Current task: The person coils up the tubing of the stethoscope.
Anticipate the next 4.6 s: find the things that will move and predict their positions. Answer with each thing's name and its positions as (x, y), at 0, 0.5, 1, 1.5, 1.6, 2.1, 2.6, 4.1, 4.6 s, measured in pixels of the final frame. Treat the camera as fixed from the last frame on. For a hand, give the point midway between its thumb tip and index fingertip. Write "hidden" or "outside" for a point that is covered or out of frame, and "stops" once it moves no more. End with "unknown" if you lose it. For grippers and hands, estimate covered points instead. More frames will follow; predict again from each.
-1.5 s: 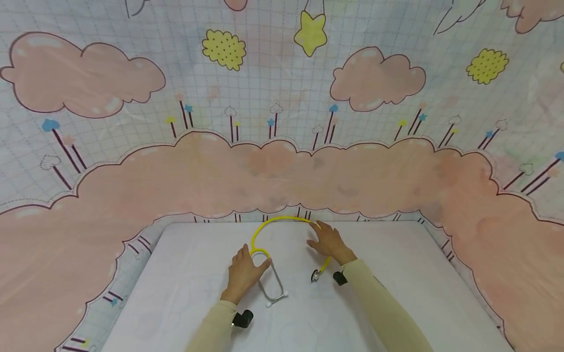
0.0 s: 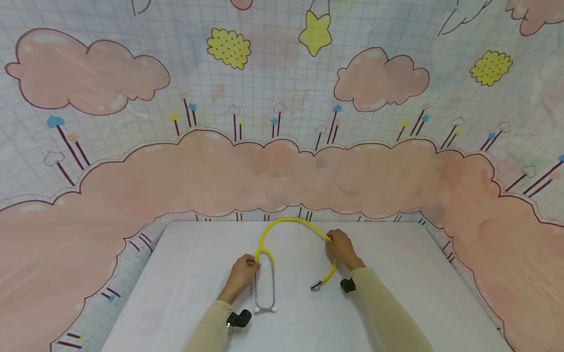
yellow stethoscope: (284, 220) (289, 220) (291, 214) (294, 223) (292, 228) (294, 238) (298, 224) (301, 220) (305, 223)
left hand: (252, 262) (255, 255) (256, 250) (261, 254) (262, 256) (260, 252) (259, 245) (269, 251) (268, 251)
right hand: (321, 240) (322, 238) (319, 239) (291, 230) (288, 232) (290, 239) (294, 225) (300, 221) (305, 224)

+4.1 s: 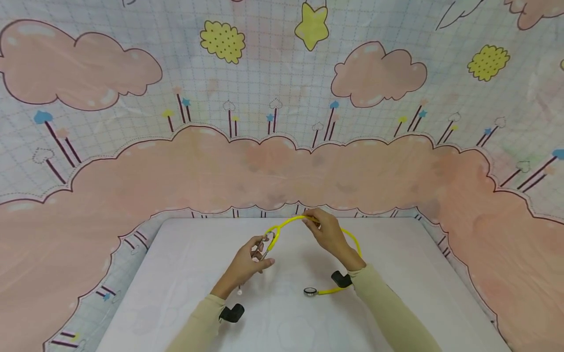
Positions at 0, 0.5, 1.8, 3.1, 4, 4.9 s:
yellow stethoscope: (298, 218) (301, 221) (291, 238) (296, 260) (300, 266) (283, 234)
left hand: (265, 248) (265, 249) (254, 227) (279, 255) (284, 257) (264, 231)
right hand: (297, 218) (302, 222) (290, 248) (291, 254) (291, 237) (285, 254)

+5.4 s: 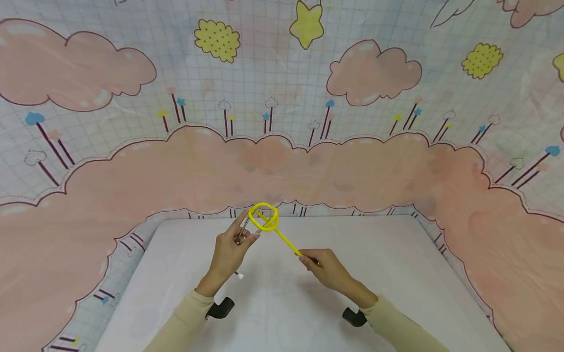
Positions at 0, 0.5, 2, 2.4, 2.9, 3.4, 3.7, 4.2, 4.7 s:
yellow stethoscope: (268, 221) (262, 220) (298, 258) (301, 262) (298, 253) (292, 245) (287, 238) (277, 228) (272, 227)
left hand: (249, 222) (242, 221) (282, 256) (287, 261) (285, 251) (276, 244) (272, 237) (259, 227) (256, 227)
right hand: (291, 256) (301, 258) (298, 243) (294, 235) (287, 226) (279, 232) (283, 237) (279, 246) (281, 257)

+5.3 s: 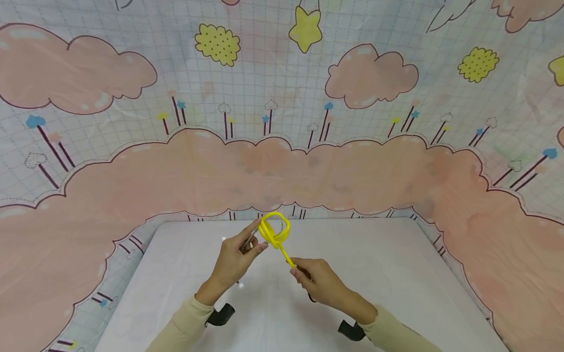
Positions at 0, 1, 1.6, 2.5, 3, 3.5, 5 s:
yellow stethoscope: (273, 234) (280, 245) (284, 253) (287, 254) (289, 260) (292, 263) (287, 260)
left hand: (260, 233) (267, 243) (274, 252) (276, 257) (278, 260) (280, 263) (277, 260)
right hand: (282, 269) (285, 267) (281, 261) (287, 247) (280, 244) (282, 252) (286, 249)

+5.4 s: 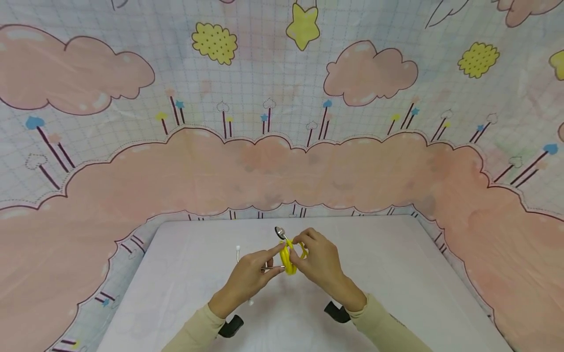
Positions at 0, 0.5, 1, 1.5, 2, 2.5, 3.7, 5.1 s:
yellow stethoscope: (288, 257) (286, 253) (286, 252) (283, 246) (282, 250) (280, 248) (286, 250) (284, 251)
left hand: (280, 258) (277, 254) (276, 251) (272, 247) (274, 250) (271, 249) (274, 251) (265, 254)
right hand: (286, 247) (288, 245) (292, 245) (291, 248) (281, 245) (281, 246) (280, 246) (290, 237)

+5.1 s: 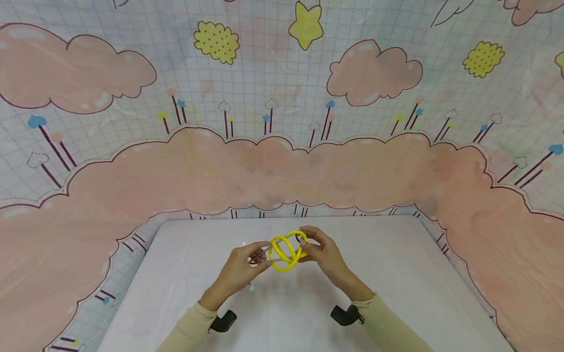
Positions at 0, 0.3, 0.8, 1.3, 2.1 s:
right hand: (292, 237) (291, 241) (292, 240) (293, 242) (295, 250)

